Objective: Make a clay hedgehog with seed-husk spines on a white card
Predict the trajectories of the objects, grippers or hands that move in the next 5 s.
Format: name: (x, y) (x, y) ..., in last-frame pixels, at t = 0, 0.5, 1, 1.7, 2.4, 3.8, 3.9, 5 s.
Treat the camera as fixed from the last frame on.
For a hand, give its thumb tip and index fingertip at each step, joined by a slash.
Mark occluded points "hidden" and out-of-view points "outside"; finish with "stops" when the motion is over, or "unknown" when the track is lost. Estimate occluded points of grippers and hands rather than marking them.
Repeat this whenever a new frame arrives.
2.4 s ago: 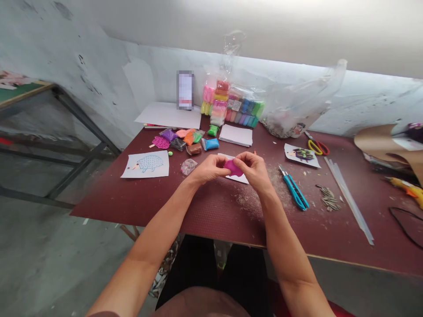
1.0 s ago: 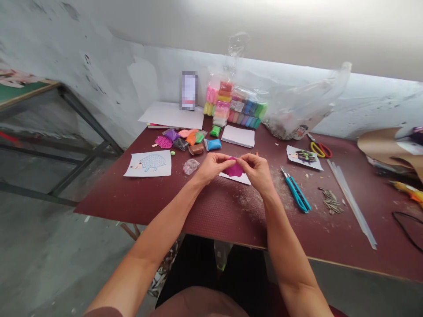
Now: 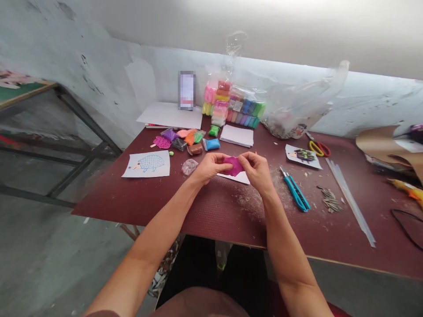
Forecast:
flattened piece of magenta clay: (233, 166) (232, 168) (230, 167) (232, 163) (232, 163) (230, 158) stops
left hand: (238, 167)/(233, 162) (240, 163)/(235, 163) (238, 158)/(235, 161) (237, 161)/(228, 157) (237, 155)/(231, 159) (233, 156)/(228, 152) (234, 157)/(228, 154) (234, 163)/(226, 152)
right hand: (237, 155)/(237, 164) (234, 157)/(229, 155) (233, 158)/(225, 157) (236, 155)/(238, 160) (236, 155)/(233, 155) (235, 158)/(236, 163) (235, 157)/(233, 155) (235, 154)/(235, 153)

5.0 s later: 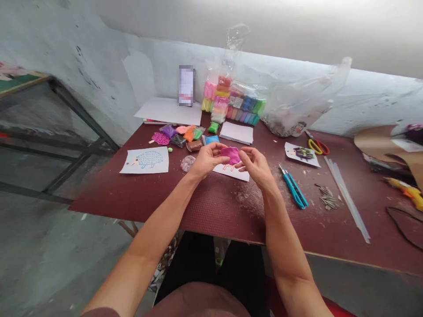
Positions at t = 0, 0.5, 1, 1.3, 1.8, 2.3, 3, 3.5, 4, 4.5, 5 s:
flattened piece of magenta clay: (231, 156) (232, 153) (231, 154) (230, 155) (231, 155) (231, 154) (232, 156) (231, 156) (234, 165) stops
left hand: (233, 160)/(226, 149) (235, 159)/(225, 151) (234, 163)/(231, 158) (235, 164)/(231, 162) (236, 162)/(231, 160) (236, 158)/(230, 159) (235, 163)/(232, 160) (236, 160)/(232, 157) (240, 161)/(236, 162) (239, 166)/(237, 163) (237, 170)/(236, 167)
right hand: (235, 151)/(235, 150) (233, 158)/(237, 164) (232, 161)/(236, 163) (235, 155)/(236, 157) (239, 152)/(238, 151) (237, 155)/(238, 161) (233, 161)/(241, 167) (239, 153)/(239, 161) (236, 155)/(236, 159) (235, 155)/(235, 162) (232, 157)/(234, 161)

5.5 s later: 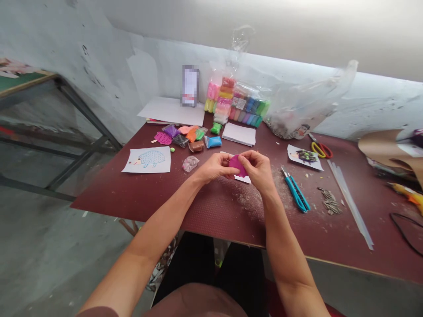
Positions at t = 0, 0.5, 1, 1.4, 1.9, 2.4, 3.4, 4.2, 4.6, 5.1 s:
flattened piece of magenta clay: (238, 166) (239, 161) (239, 159) (240, 159) (239, 160) (237, 161) (231, 161) stops
left hand: (242, 173)/(239, 165) (242, 173)/(234, 162) (236, 172)/(232, 160) (240, 166)/(235, 166) (238, 166)/(230, 168) (238, 168)/(231, 169) (237, 162)/(231, 159) (238, 162)/(235, 159) (239, 161)/(235, 158) (237, 155)/(231, 157)
right hand: (236, 156)/(238, 161) (235, 158)/(239, 162) (234, 160)/(240, 159) (236, 161)/(241, 160) (235, 160)/(240, 160) (237, 160)/(239, 160) (236, 161)/(240, 161) (231, 163)/(238, 163) (229, 162)/(235, 168) (231, 164)/(235, 171)

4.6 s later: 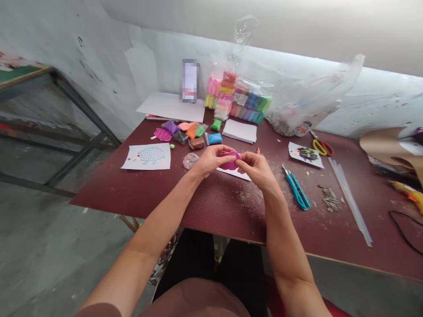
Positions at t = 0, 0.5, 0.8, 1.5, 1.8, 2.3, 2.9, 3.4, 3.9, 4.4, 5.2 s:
flattened piece of magenta clay: (231, 160) (230, 159) (231, 158) (234, 165) (234, 167) (235, 173) (235, 168) (232, 168) (233, 163) stops
left hand: (240, 159)/(236, 155) (238, 153)/(232, 154) (235, 151)/(232, 152) (239, 162)/(236, 160) (239, 161)/(235, 162) (243, 169)/(237, 171) (239, 166)/(236, 160) (240, 163)/(234, 156) (238, 158)/(234, 155) (239, 157)/(235, 156) (238, 153)/(232, 156)
right hand: (230, 159)/(236, 165) (232, 161)/(236, 168) (236, 159)/(240, 167) (239, 157)/(240, 162) (238, 159)/(241, 167) (236, 163)/(239, 169) (239, 160)/(235, 160) (234, 160)/(227, 158) (238, 158)/(237, 158) (238, 159)/(236, 160) (237, 155)/(239, 164)

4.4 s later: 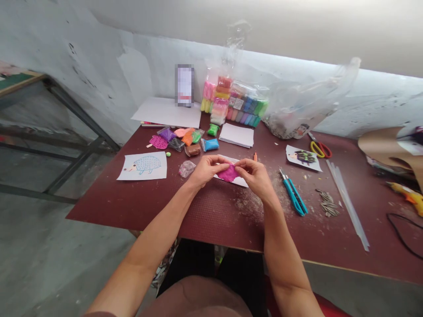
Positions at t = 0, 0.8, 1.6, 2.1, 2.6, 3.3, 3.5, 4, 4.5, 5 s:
flattened piece of magenta clay: (229, 173) (227, 172) (230, 175) (237, 168) (236, 171) (243, 170) (243, 170) (244, 170) (238, 173) (236, 170)
left hand: (234, 166)/(231, 164) (234, 161)/(228, 163) (228, 177)/(228, 168) (235, 174)/(233, 166) (238, 172)/(233, 169) (241, 174)/(237, 172) (242, 172)/(237, 172) (235, 173)/(233, 167) (238, 177)/(234, 170) (236, 173)/(233, 168)
right hand: (234, 167)/(232, 168) (233, 163)/(235, 171) (231, 169)/(234, 165) (231, 171)/(241, 167) (232, 169)/(239, 163) (235, 166)/(238, 169) (236, 165)/(237, 170) (236, 164)/(239, 169) (230, 168)/(235, 169) (238, 166)/(239, 165)

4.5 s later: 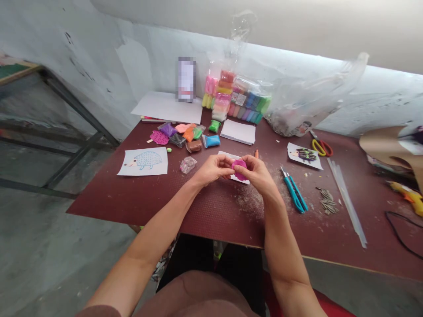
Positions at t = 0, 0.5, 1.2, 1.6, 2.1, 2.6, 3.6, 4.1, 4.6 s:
flattened piece of magenta clay: (240, 170) (237, 167) (236, 158) (236, 160) (242, 159) (232, 162) stops
left hand: (240, 174)/(235, 167) (238, 170)/(235, 165) (236, 160)/(231, 159) (235, 158)/(229, 159) (217, 150)/(220, 149) (220, 156)/(223, 156) stops
right hand: (232, 165)/(237, 165) (240, 162)/(241, 161) (228, 164)/(230, 164) (238, 159)/(238, 162) (245, 157)/(247, 159) (236, 159)/(240, 158) (238, 162)/(240, 163) stops

